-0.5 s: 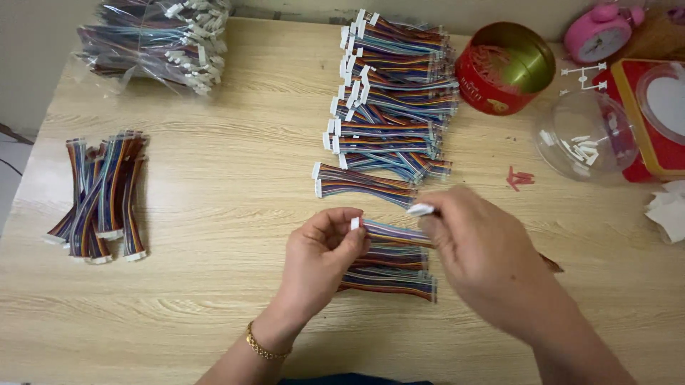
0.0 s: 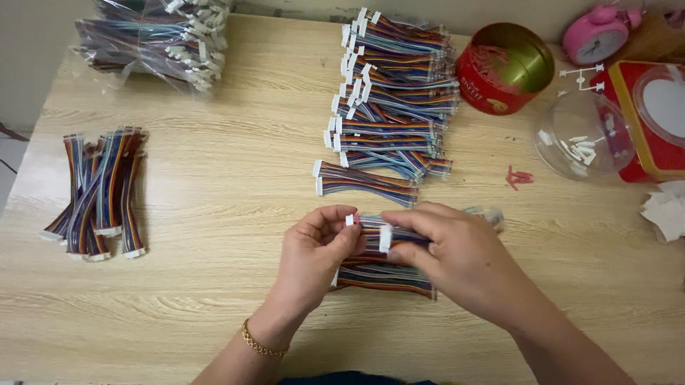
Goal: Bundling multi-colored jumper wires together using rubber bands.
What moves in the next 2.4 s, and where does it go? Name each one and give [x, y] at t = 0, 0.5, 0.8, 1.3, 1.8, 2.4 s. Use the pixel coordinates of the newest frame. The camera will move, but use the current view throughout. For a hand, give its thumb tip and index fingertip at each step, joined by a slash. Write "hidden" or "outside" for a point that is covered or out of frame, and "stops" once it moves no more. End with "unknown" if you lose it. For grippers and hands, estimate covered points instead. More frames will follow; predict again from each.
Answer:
multi-colored jumper wire ribbon with white connector: [439, 230] [455, 234] [445, 230] [428, 240] [433, 248] [441, 256]
small white plastic connector piece: [350, 220] [356, 225] [356, 227] [355, 230] [359, 234] [359, 236]
left hand: [352, 227]/[356, 214] [361, 232]/[362, 218] [356, 230]/[354, 212] [358, 238]/[354, 214] [357, 240]/[363, 223] [362, 244]/[366, 227]
right hand: [392, 253]/[387, 218] [383, 237]/[401, 234] [376, 261]/[373, 215] [369, 259]/[362, 227] [370, 262]/[366, 231] [394, 267]/[371, 231]

